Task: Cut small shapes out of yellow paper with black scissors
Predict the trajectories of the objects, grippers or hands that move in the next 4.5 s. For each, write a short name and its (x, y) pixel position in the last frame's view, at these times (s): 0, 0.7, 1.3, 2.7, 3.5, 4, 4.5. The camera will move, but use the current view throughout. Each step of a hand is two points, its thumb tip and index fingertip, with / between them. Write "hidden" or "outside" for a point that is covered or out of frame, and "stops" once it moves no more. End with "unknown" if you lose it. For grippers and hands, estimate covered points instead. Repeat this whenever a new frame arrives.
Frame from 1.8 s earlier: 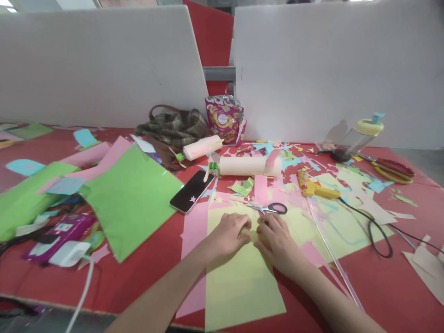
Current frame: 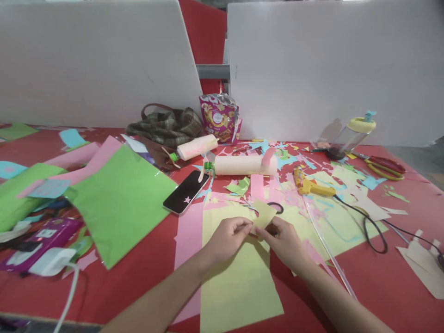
black scissors: (271, 207) (271, 207) (264, 215) (250, 233) (252, 238) (256, 251) (265, 252)
small yellow paper piece: (262, 216) (259, 216) (245, 201) (243, 200) (245, 200) (248, 200) (258, 202)
left hand: (254, 224)/(259, 236) (255, 225)/(254, 236) (245, 214)/(243, 224) (241, 215)/(239, 224) (242, 213)/(238, 224) (241, 214)/(234, 219) (242, 209)/(237, 211)
right hand: (259, 229)/(264, 237) (265, 223)/(265, 234) (273, 222)/(268, 225) (260, 243)/(258, 248) (255, 244)/(259, 246) (255, 249)/(262, 246) (260, 252)/(265, 243)

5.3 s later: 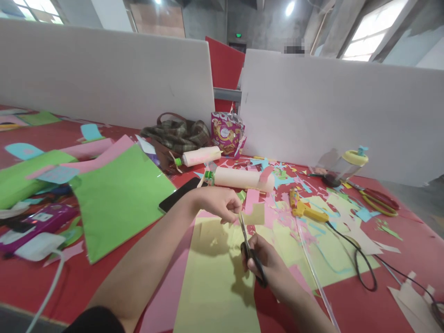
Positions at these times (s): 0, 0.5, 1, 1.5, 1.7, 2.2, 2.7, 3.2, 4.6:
small yellow paper piece: (251, 216) (250, 222) (240, 219) (240, 216) (240, 215) (240, 213) (241, 214) (241, 215) (240, 211)
left hand: (234, 223)/(230, 224) (234, 225)/(232, 230) (234, 223)/(233, 222) (232, 216)/(229, 215) (233, 216)/(230, 215) (234, 214)/(231, 212) (235, 217)/(229, 213) (234, 219)/(228, 215) (236, 212)/(231, 212)
right hand: (250, 263)/(254, 257) (247, 262)/(254, 256) (243, 261)/(256, 256) (244, 260)/(259, 256) (244, 262)/(259, 256) (245, 258)/(260, 255) (248, 259)/(258, 254) (247, 261)/(259, 255) (261, 255)/(262, 255)

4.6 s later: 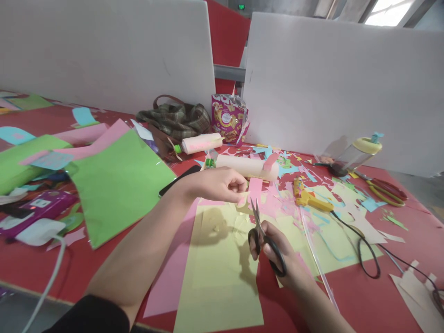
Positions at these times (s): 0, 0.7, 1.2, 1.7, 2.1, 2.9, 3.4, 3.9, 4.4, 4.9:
black scissors: (262, 237) (259, 239) (259, 238) (278, 223) (284, 221) (286, 221) (283, 222) (288, 221) (289, 222) (273, 224)
small yellow paper piece: (243, 199) (246, 210) (245, 212) (261, 227) (266, 222) (266, 222) (266, 223) (269, 221) (270, 222) (265, 198)
left hand: (239, 201)/(234, 200) (245, 211)/(242, 214) (242, 210)/(240, 215) (258, 221)/(255, 222) (265, 223)/(258, 225) (262, 224)/(255, 229) (265, 227)/(256, 230) (269, 225)/(255, 225) (271, 225)/(261, 233) (266, 196)/(249, 199)
right hand: (265, 245)/(266, 244) (261, 252)/(264, 245) (254, 248)/(266, 245) (264, 228)/(274, 227) (270, 223)/(282, 222) (270, 223)/(285, 223) (267, 227)/(281, 222) (273, 222)/(289, 223) (272, 223)/(287, 224) (269, 227)/(272, 226)

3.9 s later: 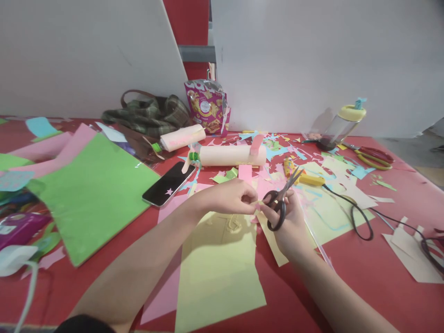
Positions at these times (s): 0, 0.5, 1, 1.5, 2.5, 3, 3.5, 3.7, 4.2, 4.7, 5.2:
black scissors: (278, 201) (278, 201) (262, 207) (257, 213) (257, 211) (258, 210) (259, 211) (260, 211) (261, 211) (261, 211) (259, 214)
small yellow paper piece: (259, 204) (260, 205) (251, 181) (250, 183) (251, 184) (252, 182) (254, 183) (255, 184) (257, 184) (256, 184) (251, 185)
left hand: (259, 208)/(244, 211) (261, 208)/(252, 218) (251, 179)/(234, 185) (250, 185)/(239, 196) (250, 185)/(237, 196) (251, 184)/(238, 195) (252, 185)/(244, 196) (254, 185)/(246, 198) (256, 185)/(246, 198) (254, 186)/(244, 198) (251, 188)/(239, 200)
right hand: (262, 205)/(279, 203) (261, 206)/(277, 204) (258, 210)/(262, 209) (259, 218)/(260, 214) (258, 215)/(259, 214) (259, 214)/(260, 214) (262, 214)/(260, 213) (264, 215)/(260, 214) (266, 215)/(261, 214) (265, 217)/(261, 214) (262, 220)/(260, 217)

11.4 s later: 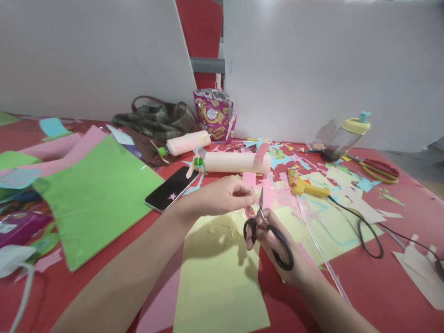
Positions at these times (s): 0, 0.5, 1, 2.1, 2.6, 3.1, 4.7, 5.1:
black scissors: (263, 226) (248, 243) (243, 245) (245, 243) (244, 243) (242, 246) (242, 251) (241, 251)
small yellow paper piece: (257, 199) (238, 214) (234, 221) (237, 223) (237, 224) hidden (238, 228) (238, 228)
left hand: (257, 200)/(247, 214) (239, 217)/(231, 232) (234, 220)/(223, 234) (237, 216)/(228, 237) (235, 219)/(228, 238) unknown
right hand: (269, 232)/(265, 230) (249, 246)/(248, 245) (242, 248)/(243, 249) (244, 245)/(245, 243) (246, 242)/(243, 243) (244, 244)/(238, 246) (238, 248)/(237, 257) (237, 247)/(240, 257)

